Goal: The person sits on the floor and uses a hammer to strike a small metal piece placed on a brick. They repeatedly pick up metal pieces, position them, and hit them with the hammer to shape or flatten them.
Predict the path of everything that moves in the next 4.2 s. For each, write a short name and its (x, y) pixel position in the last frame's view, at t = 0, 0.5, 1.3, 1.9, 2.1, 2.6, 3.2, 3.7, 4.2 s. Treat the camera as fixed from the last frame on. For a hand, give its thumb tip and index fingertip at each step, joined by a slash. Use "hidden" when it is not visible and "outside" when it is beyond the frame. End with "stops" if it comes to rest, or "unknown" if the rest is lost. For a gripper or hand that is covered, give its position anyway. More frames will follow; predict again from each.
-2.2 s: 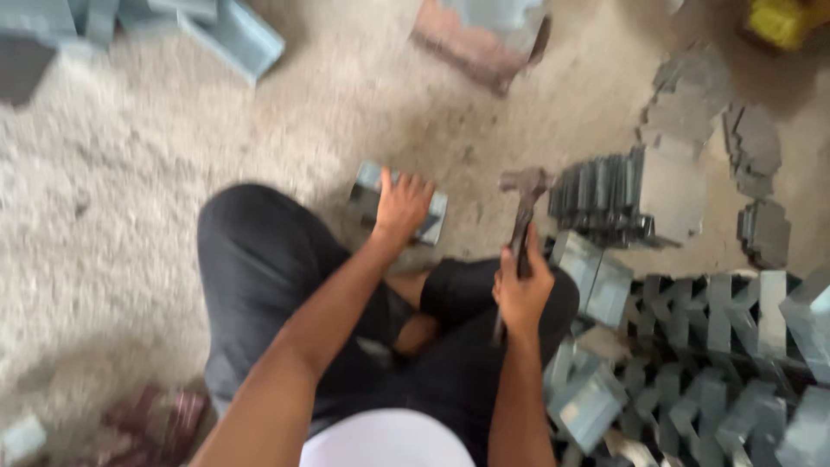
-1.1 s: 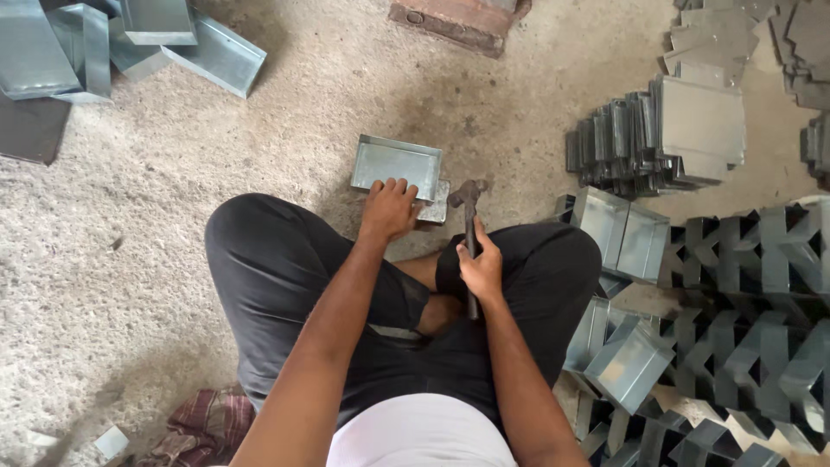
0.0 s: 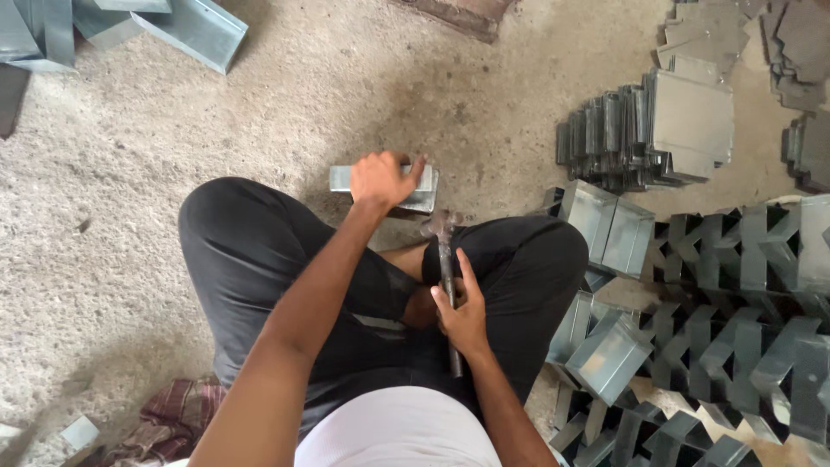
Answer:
ball-peen hammer: (447, 272) (488, 245) (467, 221) (502, 232) (489, 217) (460, 226) (464, 227) (458, 238) (473, 244)
galvanized sheet metal tray: (380, 180) (434, 172) (432, 171) (388, 164) (387, 161) (388, 166) (398, 165) outside hidden
left hand: (420, 162)/(405, 171) (395, 162)/(401, 174) (398, 158)/(403, 169) (432, 191)/(419, 185) (429, 193)/(418, 189) (392, 165)/(385, 153) (358, 178)/(339, 155) (220, 123)/(190, 108) (300, 137)/(299, 123)
right hand: (433, 291)/(461, 251) (473, 284)/(502, 253) (458, 265)/(475, 231) (493, 254)/(514, 225) (479, 229)/(499, 202) (450, 231)/(467, 210) (452, 231)/(469, 213) (447, 239)/(464, 215) (579, 277)/(583, 270)

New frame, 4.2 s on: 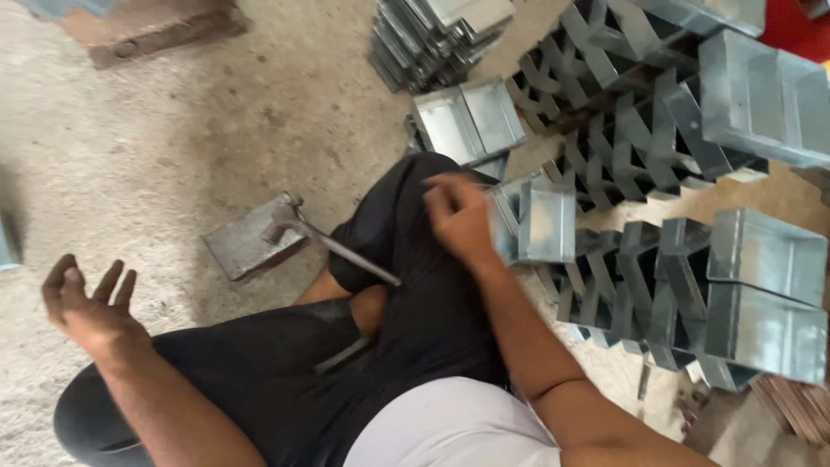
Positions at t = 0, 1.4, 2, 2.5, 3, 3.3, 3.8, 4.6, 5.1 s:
ball-peen hammer: (327, 241) (321, 240) (291, 231) (279, 225) (325, 213) (274, 214) (315, 248) (219, 257) (215, 239)
galvanized sheet metal tray: (547, 223) (235, 245) (254, 251) (261, 254) (221, 246) (211, 240) (207, 243) (252, 200) (251, 190)
left hand: (76, 275)/(69, 260) (192, 236)/(171, 228) (223, 237)/(231, 204) (228, 234)/(232, 206) (228, 217)/(222, 209) (225, 215)/(220, 208) (216, 219)/(211, 210) (240, 227)/(217, 216) (243, 223)/(221, 215)
right hand: (436, 200)/(435, 191) (305, 251)/(298, 218) (288, 235)/(270, 200) (289, 233)/(260, 203) (310, 224)/(313, 180) (279, 226)/(254, 187) (307, 239)/(293, 201) (220, 268)/(176, 223) (234, 268)/(195, 227)

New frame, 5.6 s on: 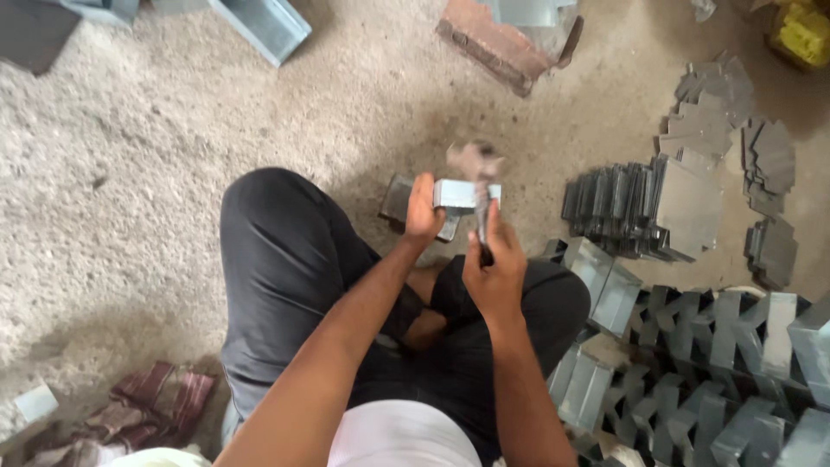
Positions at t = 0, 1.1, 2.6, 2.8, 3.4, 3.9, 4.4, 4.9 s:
ball-peen hammer: (482, 214) (501, 226) (494, 243) (492, 245) (473, 250) (466, 256) (480, 264) (481, 286)
galvanized sheet metal tray: (467, 196) (412, 212) (414, 174) (413, 180) (413, 181) (397, 187) (406, 196) (410, 201)
left hand: (434, 208)/(435, 192) (433, 199)/(432, 195) (411, 197)/(443, 166) (408, 195)/(444, 165) (413, 196)/(442, 161) (392, 225)/(389, 213) (440, 191)/(425, 199) (440, 186)/(424, 197)
right hand: (474, 240)/(491, 202) (489, 239)/(508, 209) (482, 261)/(503, 242) (480, 257)/(499, 232) (465, 257)/(480, 234) (457, 260)/(475, 237) (472, 261)/(498, 238) (473, 301)/(486, 273)

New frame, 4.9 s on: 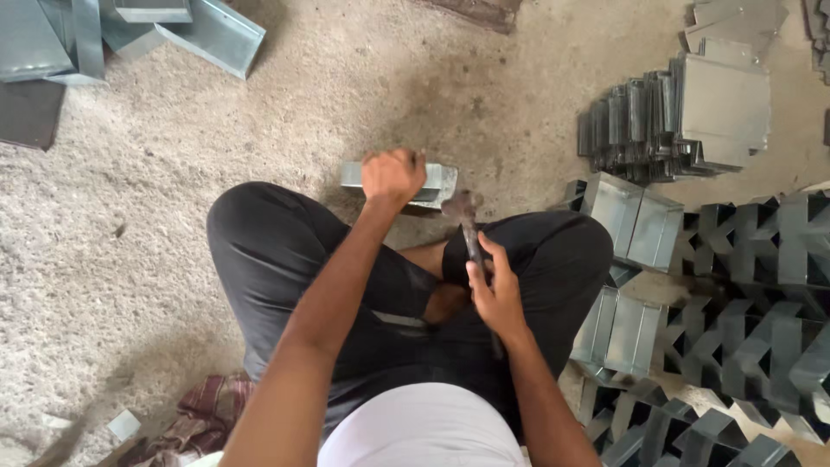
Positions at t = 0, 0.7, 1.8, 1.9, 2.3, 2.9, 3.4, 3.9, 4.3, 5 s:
ball-peen hammer: (475, 254) (438, 228) (479, 218) (476, 211) (469, 213) (489, 190) (472, 182) (436, 183) (439, 197) (497, 191)
galvanized sheet metal tray: (392, 179) (432, 153) (387, 206) (389, 208) (392, 188) (393, 169) (444, 163) (449, 160) (449, 168) (402, 182)
left hand: (418, 156)/(407, 170) (386, 134)/(396, 160) (405, 185)/(411, 167) (401, 187)/(413, 167) (411, 174)/(422, 153) (416, 164)/(418, 155) (415, 180)/(413, 165) (419, 182)/(415, 163) (419, 182)/(413, 160) (425, 170)/(425, 167)
right hand: (468, 271)/(479, 240) (445, 237)/(455, 214) (469, 241)/(488, 213) (467, 233)/(487, 204) (458, 219)/(475, 197) (479, 207)/(492, 182) (461, 222)/(482, 186) (436, 194)/(445, 162) (432, 210)/(437, 179) (487, 209)/(503, 183)

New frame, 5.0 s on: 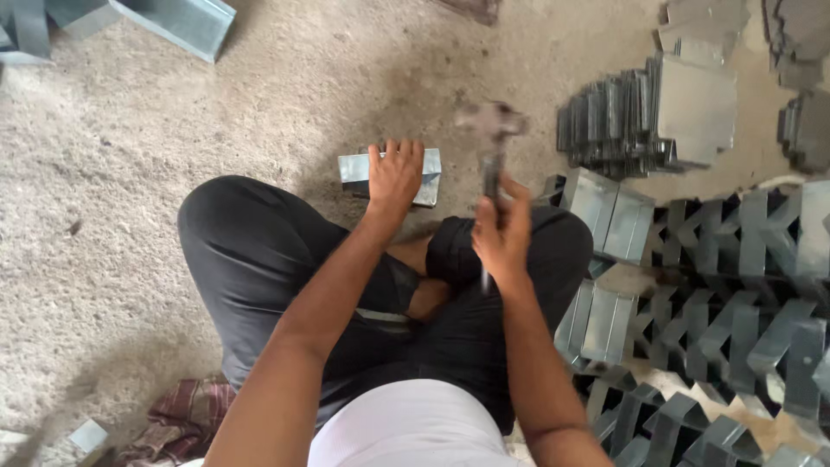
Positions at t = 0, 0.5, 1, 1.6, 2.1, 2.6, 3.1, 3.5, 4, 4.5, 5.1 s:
ball-peen hammer: (490, 182) (470, 190) (455, 228) (454, 211) (534, 216) (472, 260) (453, 217) (438, 212) (460, 215) (445, 218) (435, 234)
galvanized sheet metal tray: (389, 171) (387, 172) (380, 158) (378, 150) (379, 171) (381, 169) (433, 147) (432, 154) (377, 148) (383, 168) outside
left hand: (413, 160)/(412, 157) (409, 157)/(409, 155) (403, 143)/(396, 119) (406, 188)/(397, 178) (411, 143)/(394, 156) (400, 134)/(391, 156) (392, 142)/(392, 144) (393, 153)/(389, 137) (393, 150)/(382, 140) (356, 172)/(338, 159) (245, 89)/(206, 63)
right hand: (480, 200)/(496, 174) (461, 199)/(474, 174) (448, 229)/(460, 209) (451, 216)/(462, 195) (517, 248)/(548, 223) (457, 267)/(476, 239) (444, 232)/(463, 202) (433, 237)/(443, 207) (449, 221)/(467, 204) (438, 223)/(450, 210) (433, 238)/(446, 221)

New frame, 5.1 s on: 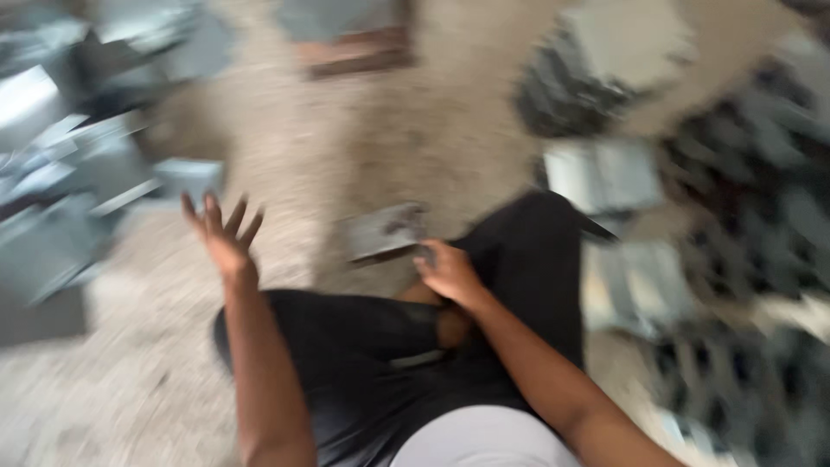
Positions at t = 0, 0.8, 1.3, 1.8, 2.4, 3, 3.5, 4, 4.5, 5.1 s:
ball-peen hammer: (425, 252) (412, 261) (412, 261) (412, 261) (410, 264) (445, 235) (419, 223) (440, 212) (417, 210) (449, 235)
galvanized sheet metal tray: (610, 285) (608, 293) (589, 289) (437, 182) (358, 231) (372, 238) (377, 245) (350, 220) stops
left hand: (203, 202)/(179, 195) (358, 257)/(352, 238) (348, 212)/(334, 196) (352, 216)/(362, 208) (332, 215)/(327, 208) (364, 215)/(372, 199) (367, 217)/(373, 200) (363, 203)/(360, 191) (364, 205)/(362, 198) (366, 201)/(364, 196)
right hand: (414, 257)/(422, 237) (589, 321)/(587, 312) (608, 293)/(606, 289) (441, 216)/(442, 200) (397, 266)/(395, 224) (425, 249)/(436, 203) (411, 237)/(402, 199) (422, 229)/(433, 188) (407, 226)/(403, 186) (434, 238)/(433, 201)

